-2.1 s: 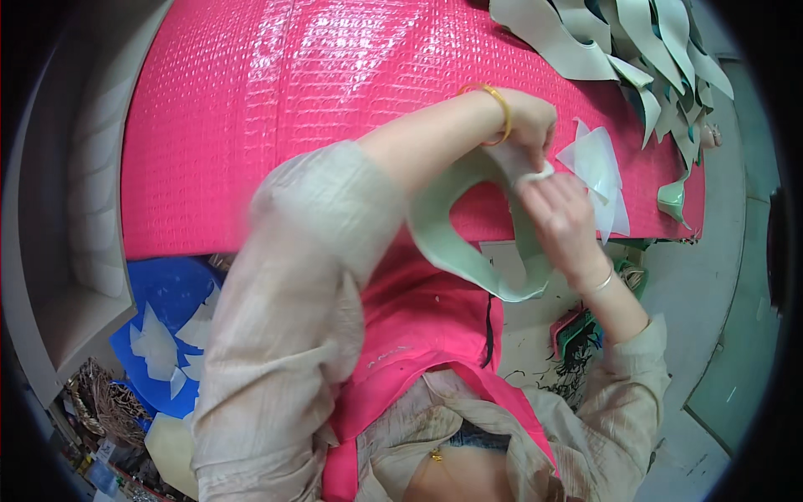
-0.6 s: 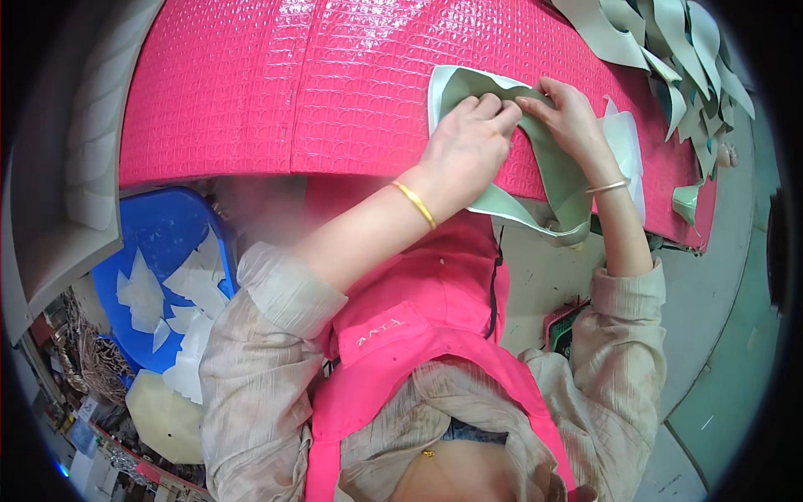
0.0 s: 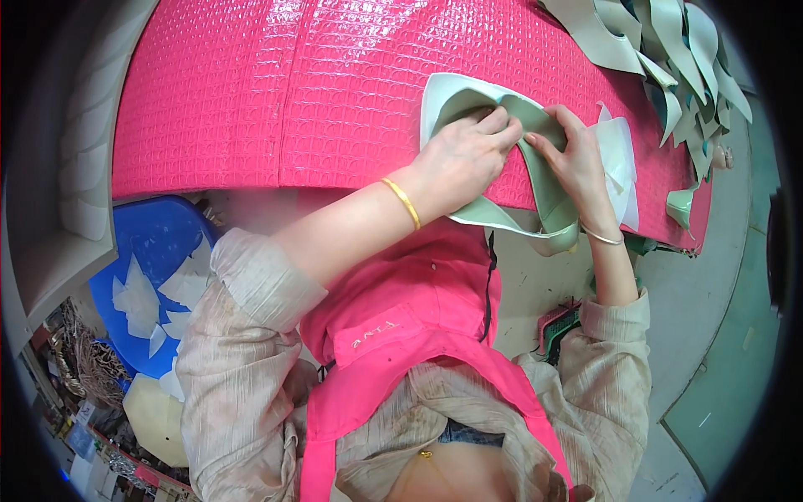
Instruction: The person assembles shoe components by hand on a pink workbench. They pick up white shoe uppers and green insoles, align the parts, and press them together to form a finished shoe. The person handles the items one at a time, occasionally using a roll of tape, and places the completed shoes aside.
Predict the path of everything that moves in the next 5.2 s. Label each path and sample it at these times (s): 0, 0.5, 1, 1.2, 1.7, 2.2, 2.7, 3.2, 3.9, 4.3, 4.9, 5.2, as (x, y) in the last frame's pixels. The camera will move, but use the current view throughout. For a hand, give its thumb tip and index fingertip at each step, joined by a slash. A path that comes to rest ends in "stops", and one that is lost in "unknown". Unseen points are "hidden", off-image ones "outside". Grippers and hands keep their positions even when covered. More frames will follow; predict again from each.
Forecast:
mint green shoe upper: (524, 125) (544, 136) (536, 152) (539, 149) (502, 125) (511, 122) (465, 83) (509, 84) (590, 130) (614, 156) (729, 247) (695, 220)
left hand: (500, 166)/(516, 137) (507, 155)/(522, 135) (498, 156)/(521, 133) (497, 158)/(522, 131) (488, 114)/(505, 87) (418, 137)/(453, 103) (440, 43)/(448, 46) (490, 44)/(492, 51) (553, 93)/(531, 73) (525, 202)/(516, 190) (597, 165)/(601, 148) (580, 61)/(602, 44)
right hand: (529, 136)/(540, 114) (556, 186)/(570, 140) (544, 215)/(521, 178) (543, 219)/(545, 175) (497, 152)/(509, 96) (493, 239)/(499, 174) (551, 102)/(551, 86) (474, 149)/(497, 169) (602, 125)/(587, 113) (634, 117)/(616, 117) (716, 212)/(716, 218) (677, 194)/(684, 204)

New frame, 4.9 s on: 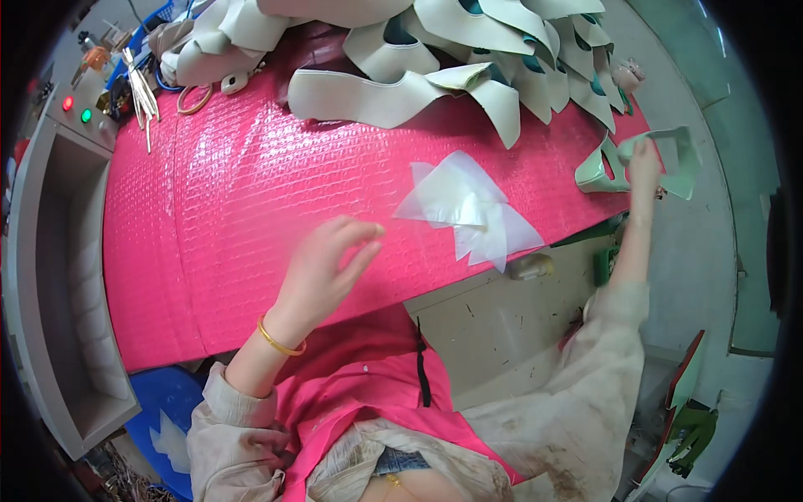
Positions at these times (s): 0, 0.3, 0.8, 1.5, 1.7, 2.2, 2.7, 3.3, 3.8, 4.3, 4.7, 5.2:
mint green shoe upper: (665, 161) (614, 168) (587, 168) stops
white shoe upper with teal lining: (370, 98) (370, 98) (375, 108) (391, 144) (386, 145) (342, 204) (338, 220) (328, 225) (309, 318) (281, 257) (259, 229) (259, 229)
white shoe upper with pale green heel: (458, 78) (458, 78) (458, 78) (458, 78) (455, 93) (507, 82) (471, 95) stops
translucent triangular sheet: (452, 195) (452, 195) (452, 195) (452, 195) (452, 195) (452, 195) (452, 195) (452, 195) (452, 195) (452, 195) (448, 202) (416, 284)
left hand: (375, 252)/(377, 231) (348, 153)/(352, 121) (354, 143)/(353, 141) (356, 191)/(353, 183) (348, 180)/(344, 169) (284, 258)/(281, 248) (221, 275)/(231, 267) (280, 248)/(266, 220) (266, 364)/(275, 314) (239, 194)/(226, 155) (497, 159)/(497, 150) (495, 131)/(491, 134)
right hand: (632, 138)/(639, 143) (586, 157)/(603, 158) (383, 49)/(394, 41) (389, 35)/(393, 10) (470, 139)/(437, 104) (523, 94)/(492, 64) (324, 191)/(311, 176) (322, 241)/(307, 183) (296, 323)/(267, 265) (464, 202)/(485, 186) (467, 196)/(472, 193) (452, 274)/(449, 259)

